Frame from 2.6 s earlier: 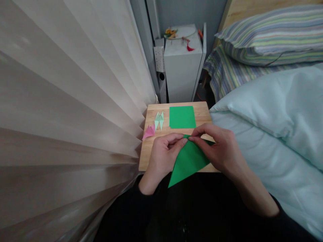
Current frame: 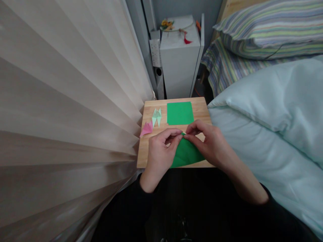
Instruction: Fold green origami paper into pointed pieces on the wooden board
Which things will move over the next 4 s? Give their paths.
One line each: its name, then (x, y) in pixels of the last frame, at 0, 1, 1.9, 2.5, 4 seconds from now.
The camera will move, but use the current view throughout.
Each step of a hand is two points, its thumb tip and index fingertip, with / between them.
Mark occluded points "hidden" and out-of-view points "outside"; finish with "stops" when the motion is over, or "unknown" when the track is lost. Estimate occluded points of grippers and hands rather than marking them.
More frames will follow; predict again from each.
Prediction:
folded green origami paper: (185, 152) (184, 154) (185, 153) (185, 154) (179, 142)
left hand: (182, 135)/(184, 134) (178, 137)/(184, 136) (181, 136)/(181, 137) (180, 136)/(183, 138) (174, 151)/(177, 144)
right hand: (185, 135)/(186, 136) (186, 140)/(190, 144) (185, 137)/(189, 144) (186, 137)/(189, 144) (185, 151)/(178, 146)

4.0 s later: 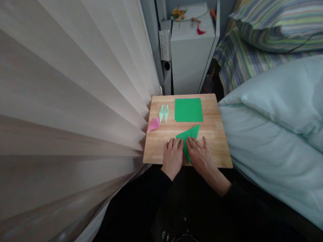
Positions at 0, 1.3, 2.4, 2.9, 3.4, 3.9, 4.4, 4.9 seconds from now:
folded green origami paper: (187, 139) (195, 137) (192, 134) (194, 136) (195, 138) (190, 142) (192, 149) (193, 149)
left hand: (182, 149)/(184, 141) (184, 156)/(188, 152) (186, 154)/(191, 150) (186, 152)/(190, 147) (188, 140)/(181, 128) (190, 129)/(192, 131) (193, 131)/(197, 135) (193, 132)/(198, 136)
right hand: (193, 149)/(185, 143) (195, 141)/(190, 136) (193, 142)/(186, 132) (192, 144)/(195, 128) (192, 133)/(196, 130) (201, 131)/(198, 128) (198, 131)/(198, 132) (199, 130)/(199, 132)

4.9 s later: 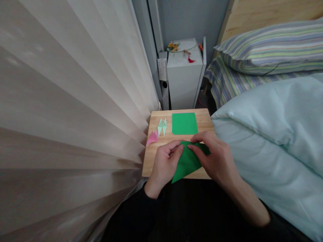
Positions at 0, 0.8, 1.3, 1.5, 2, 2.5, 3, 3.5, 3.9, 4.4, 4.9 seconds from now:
folded green origami paper: (186, 161) (186, 160) (186, 174) (187, 177) (190, 183) (192, 184) (192, 187) (189, 180) (194, 175) (193, 163) (195, 161)
left hand: (186, 145)/(191, 148) (188, 147)/(189, 148) (189, 160)/(190, 157) (189, 164)/(189, 159) (191, 166)/(194, 164) (193, 166)/(195, 166) (190, 165)/(194, 170) (185, 165)/(186, 165) (184, 165)/(184, 164) (182, 158)/(177, 152) (182, 158)/(180, 154)
right hand: (191, 144)/(191, 146) (190, 145)/(191, 146) (189, 155)/(191, 156) (194, 165)/(191, 163) (193, 163)/(193, 166) (194, 164)/(194, 168) (194, 163)/(196, 168) (198, 171)/(199, 165) (200, 161)/(203, 155) (188, 163)/(186, 154) (186, 159)/(190, 154)

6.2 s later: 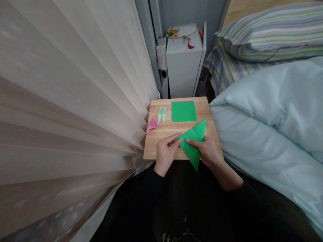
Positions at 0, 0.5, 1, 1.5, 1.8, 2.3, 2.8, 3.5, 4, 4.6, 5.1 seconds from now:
folded green origami paper: (193, 143) (193, 143) (193, 143) (188, 141) (186, 140) (183, 138) (182, 138) (183, 138) (182, 139) (182, 141) (184, 141)
left hand: (184, 139)/(181, 133) (184, 138)/(181, 133) (184, 138)/(181, 133) (174, 144)/(178, 141) (182, 154)/(183, 146) (180, 152)/(180, 146) (182, 146)/(185, 139) (184, 134)/(185, 127) (179, 130)/(181, 122) (181, 133)/(183, 126) (184, 133)/(183, 125)
right hand: (186, 140)/(188, 137) (186, 140)/(187, 137) (186, 140)/(188, 137) (183, 142)/(186, 141) (184, 142)/(186, 139) (181, 147)/(176, 143) (189, 142)/(182, 135) (190, 143)/(182, 135) (190, 144)/(182, 135) (186, 137)/(180, 131) (197, 158)/(191, 154)

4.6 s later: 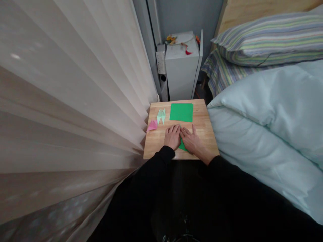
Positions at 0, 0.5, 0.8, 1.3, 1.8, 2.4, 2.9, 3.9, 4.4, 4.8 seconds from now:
folded green origami paper: (181, 141) (182, 141) (183, 143) (180, 139) (174, 141) (185, 156) (181, 154) (177, 134) (180, 132) (187, 142)
left hand: (179, 134)/(181, 127) (183, 134)/(182, 126) (181, 132)/(181, 125) (166, 146)/(172, 140) (182, 147)/(186, 135) (188, 143)/(184, 152) (181, 138)/(179, 147) (174, 135)/(174, 130) (170, 132)/(170, 129) (170, 139)/(178, 137)
right hand: (184, 138)/(179, 132) (194, 157)/(189, 154) (203, 150)/(200, 151) (187, 146)/(190, 139) (187, 144)/(185, 144) (180, 135)/(185, 135) (190, 126)/(190, 134) (189, 132)/(188, 131) (196, 130)/(193, 129) (189, 137)/(190, 133)

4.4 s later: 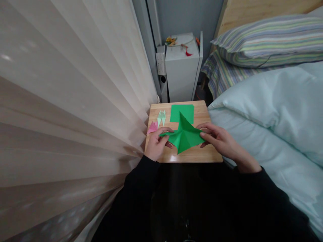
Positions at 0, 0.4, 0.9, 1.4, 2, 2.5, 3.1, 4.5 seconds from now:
folded green origami paper: (182, 135) (189, 145) (184, 147) (184, 146) (184, 145) (184, 145) (184, 149) (182, 147)
left hand: (172, 135)/(172, 132) (171, 143)/(180, 140) (181, 141)/(184, 141) (186, 142)/(184, 140) (183, 141)/(182, 137) (180, 138)/(178, 137) (181, 142)/(180, 144) (183, 142)/(180, 141)
right hand: (199, 134)/(196, 132) (192, 140)/(193, 136) (187, 141)/(186, 143) (186, 140)/(186, 139) (191, 135)/(195, 138) (192, 134)/(195, 138) (188, 142)/(189, 147) (189, 144)/(189, 145)

